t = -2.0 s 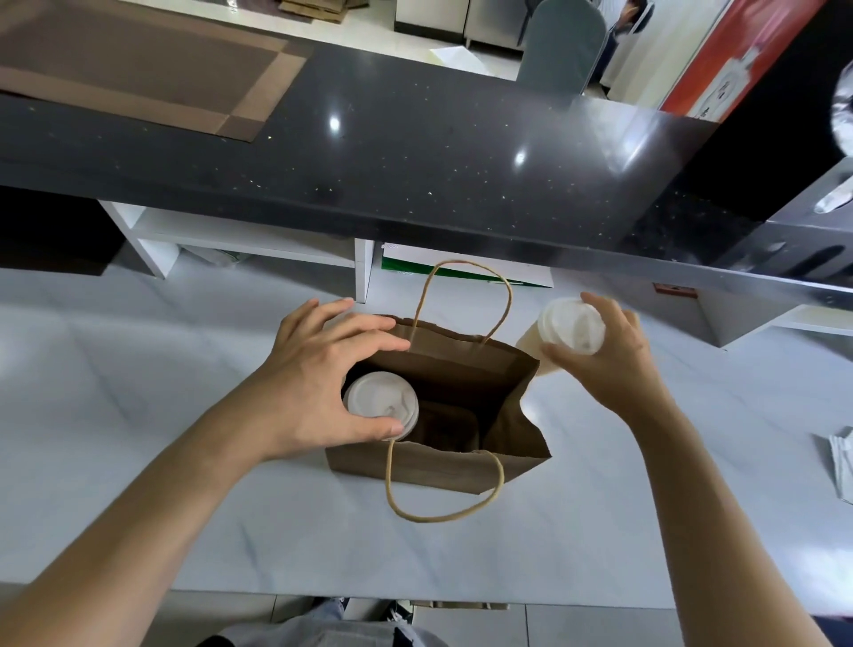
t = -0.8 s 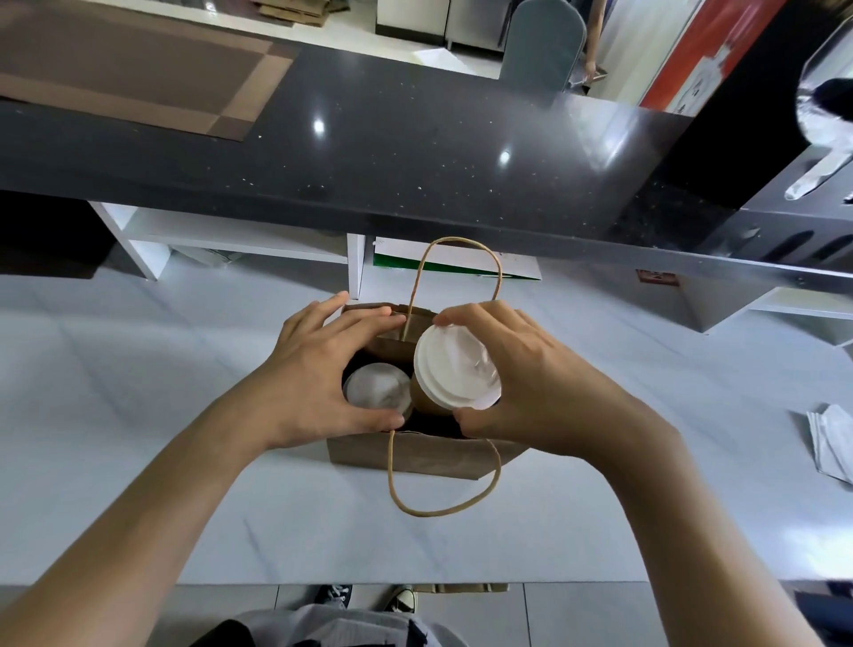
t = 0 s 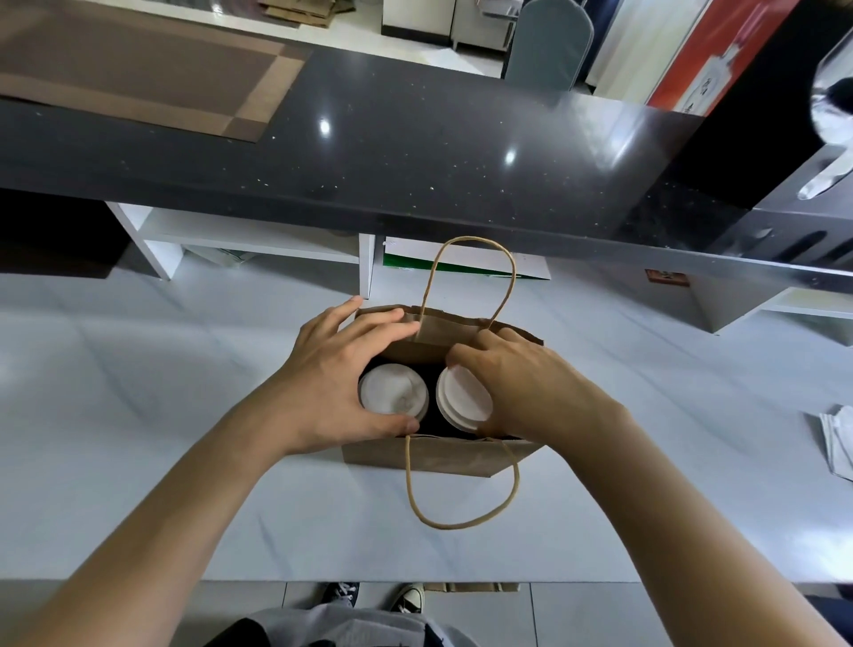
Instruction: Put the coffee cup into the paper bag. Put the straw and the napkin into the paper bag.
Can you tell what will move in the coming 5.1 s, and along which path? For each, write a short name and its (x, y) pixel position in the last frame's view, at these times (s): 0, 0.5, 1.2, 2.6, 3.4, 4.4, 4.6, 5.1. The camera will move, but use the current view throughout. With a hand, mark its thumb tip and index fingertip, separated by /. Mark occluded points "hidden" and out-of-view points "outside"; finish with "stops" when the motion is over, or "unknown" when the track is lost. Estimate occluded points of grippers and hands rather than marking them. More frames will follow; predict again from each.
brown paper bag: (440, 398) (438, 397) (440, 401) outside outside outside outside outside
coffee cup with white lid: (465, 398) (457, 409) (467, 410) outside outside outside outside outside
coffee cup with white lid: (395, 394) (395, 394) (395, 394) (808, 547) outside outside outside outside
left hand: (421, 425)/(419, 317) (417, 432)/(417, 324) (416, 447)/(432, 344) (838, 600)/(831, 483) outside outside outside outside
right hand: (469, 415)/(445, 353) (469, 395)/(447, 363) (523, 394)/(522, 379) outside outside outside outside outside

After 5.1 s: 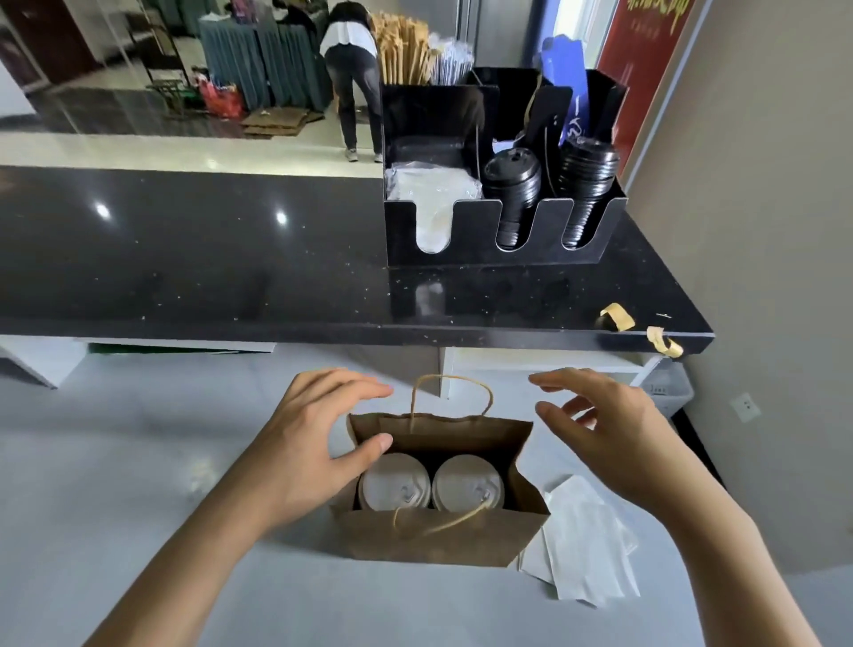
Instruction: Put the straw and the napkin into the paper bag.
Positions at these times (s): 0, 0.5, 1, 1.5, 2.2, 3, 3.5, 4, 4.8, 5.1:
wrapped black straws: hidden hidden hidden hidden hidden (459, 60) (473, 11) outside (460, 176) (460, 226)
left hand: (388, 433)/(393, 391) (412, 253)/(424, 208) (437, 136)/(446, 98) (425, 116)/(434, 87) (416, 132)/(425, 104) (423, 134)/(432, 106) (436, 118)/(446, 86) (431, 72)/(433, 15) (440, 226)/(449, 215) (441, 277)/(443, 260)
right hand: (540, 401)/(530, 373) (528, 244)/(513, 222) (505, 103)/(492, 104) (468, 67)/(462, 70) (438, 87)/(439, 82) (463, 48)/(461, 44) outside outside (472, 136)/(474, 126) (457, 224)/(466, 221)

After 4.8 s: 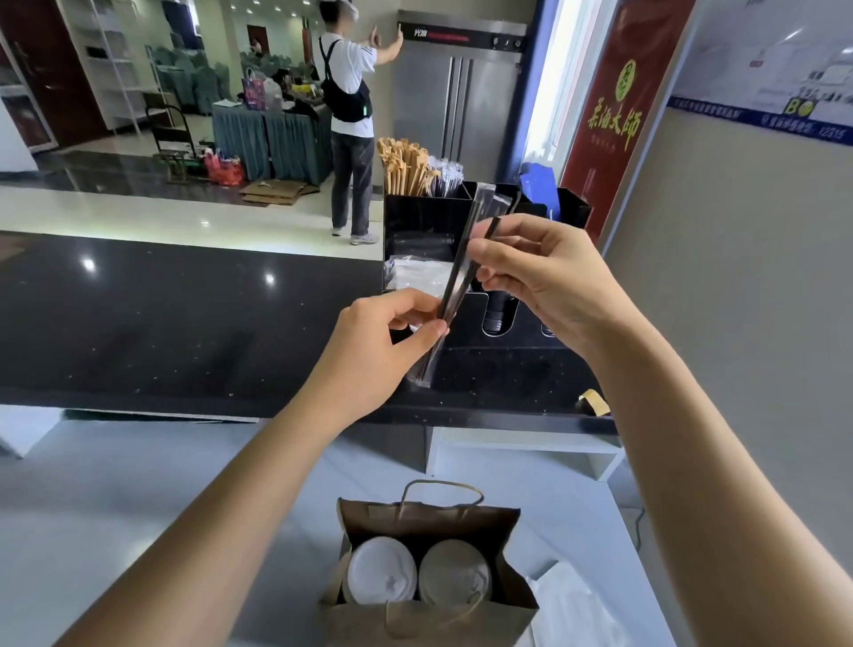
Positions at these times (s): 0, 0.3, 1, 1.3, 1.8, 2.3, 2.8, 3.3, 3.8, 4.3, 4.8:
wrapped black straws: (458, 284) (458, 326) (518, 398) (467, 479) (422, 532) (400, 516) hidden hidden hidden hidden hidden
white paper napkin: (576, 608) (576, 608) (576, 608) (576, 608) (576, 608) (576, 608) (576, 608) (576, 608) (576, 608) (567, 633) (572, 620)
left hand: (440, 324)/(447, 314) (439, 369)/(442, 354) (390, 519)/(384, 517) (388, 578)/(390, 531) (394, 621)/(392, 507) (392, 616)/(384, 473) (391, 616)/(387, 478) (388, 604)/(394, 495) (386, 613)/(388, 505) (387, 614)/(390, 508) (384, 615)/(393, 511)
right hand: (470, 256)/(472, 247) (456, 325)/(464, 323) (517, 405)/(520, 403) (466, 496)/(470, 480) (425, 536)/(418, 531) (434, 521)/(420, 520) (437, 526)/(431, 524) (527, 518)/(517, 522) outside/(565, 641) (578, 646)/outside outside

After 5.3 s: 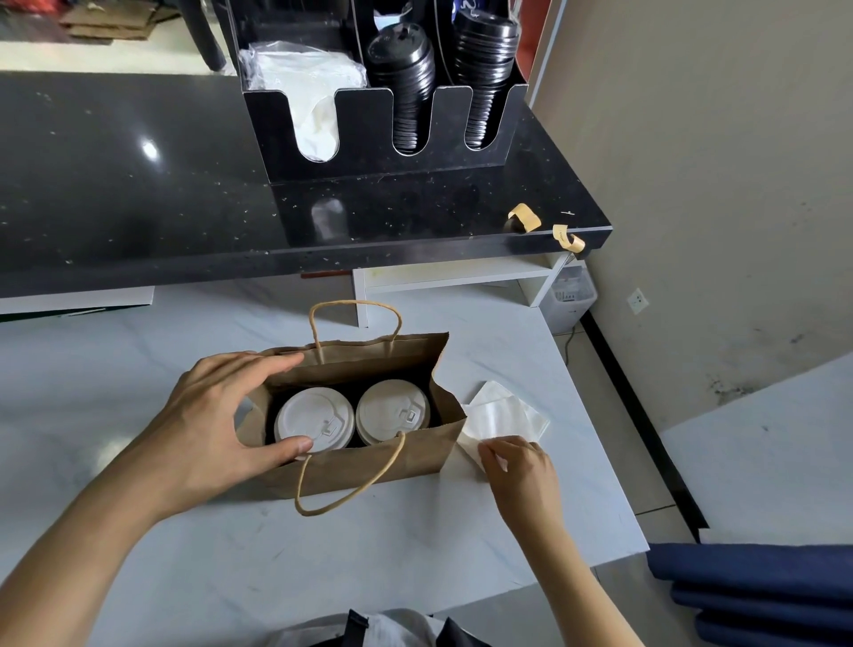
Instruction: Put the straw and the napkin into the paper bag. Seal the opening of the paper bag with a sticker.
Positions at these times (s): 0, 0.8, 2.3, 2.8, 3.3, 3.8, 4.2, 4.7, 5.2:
brown paper bag: (355, 416) (350, 418) (345, 412) (343, 416) (347, 420) (346, 429) stops
white paper napkin: (503, 420) (518, 404) (316, 418) (326, 402) (326, 402) (326, 402) (326, 402) (326, 402) hidden
left hand: (305, 452)/(306, 359) (305, 453)/(306, 359) (312, 453)/(306, 335) (276, 390)/(286, 360) (267, 448)/(235, 359) (278, 475)/(266, 412) (261, 446)/(271, 444) (262, 437)/(233, 414) (302, 424)/(301, 392)
right hand: (488, 453)/(486, 465) (567, 395)/(546, 405) (304, 372)/(349, 414) (426, 325)/(415, 345) (468, 379)/(449, 403) (436, 437)/(421, 412) (434, 441)/(424, 437) (430, 424)/(437, 418) (425, 396)/(427, 380)

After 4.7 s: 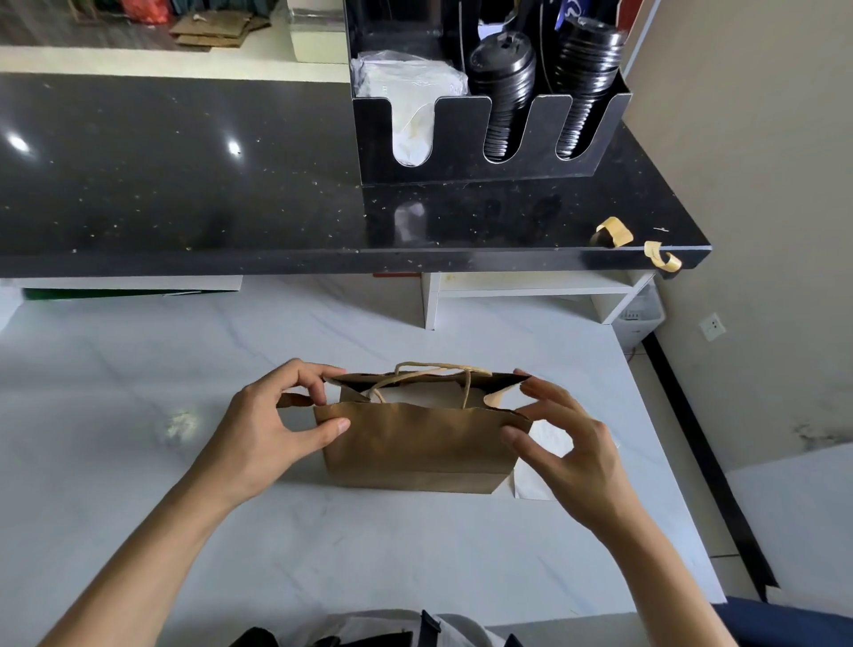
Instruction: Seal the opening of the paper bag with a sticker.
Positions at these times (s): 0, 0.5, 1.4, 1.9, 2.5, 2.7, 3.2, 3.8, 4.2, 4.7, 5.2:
brown paper bag: (422, 434) (425, 433) (427, 418) (427, 419) (426, 416) (428, 416) (427, 422) stops
tan sticker strip: (614, 231) (614, 231) (614, 231) (614, 231) (609, 220) (611, 213) (540, 300) (522, 376) (496, 394) (496, 380) (495, 393)
left hand: (343, 427)/(320, 402) (385, 420)/(386, 388) (409, 382)/(406, 384) (415, 385)/(405, 390) (408, 383)/(405, 387) (410, 387)/(407, 386) (414, 394)/(426, 384) (441, 391)/(457, 373) (439, 385)/(451, 377) (439, 386)/(453, 371) (441, 384)/(455, 377)
right hand: (505, 435)/(514, 430) (501, 406)/(506, 390) (515, 366)/(510, 362) (627, 214)/(629, 204) (635, 215)/(628, 222) (634, 208)/(625, 213) (548, 306)/(549, 290) (515, 378)/(524, 341) (497, 392)/(498, 351) (499, 388)/(497, 331) (495, 397)/(513, 398)

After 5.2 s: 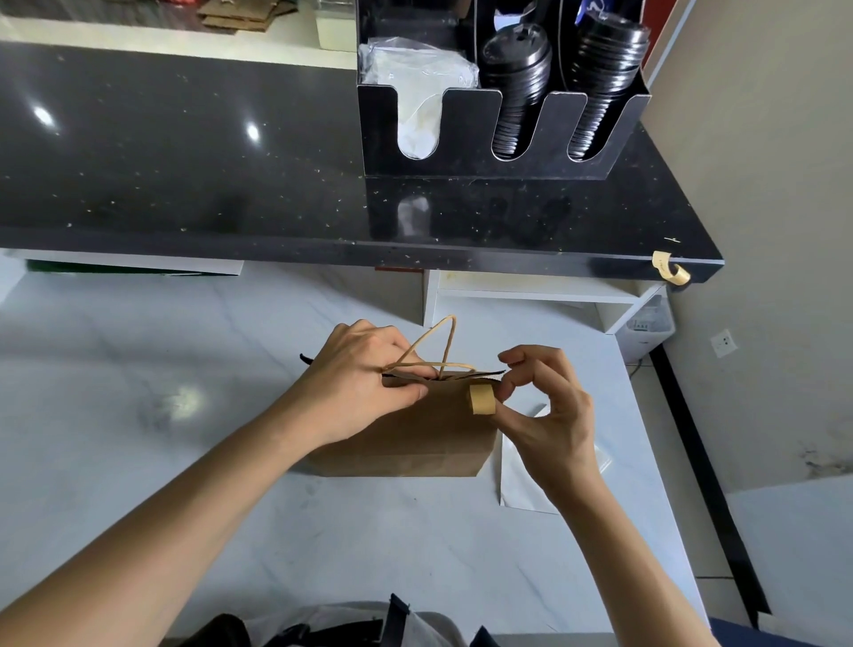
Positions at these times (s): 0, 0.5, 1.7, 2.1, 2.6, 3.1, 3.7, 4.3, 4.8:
tan sticker strip: (481, 398) (479, 380) (479, 389) stops
right hand: (483, 402)/(501, 405) (490, 387)/(484, 374) (470, 405)/(468, 375) (474, 389)/(473, 381) (473, 397)/(474, 382) (478, 400)/(480, 383) (658, 259)/(674, 297) (698, 278)/(696, 280) (682, 279)/(691, 278)

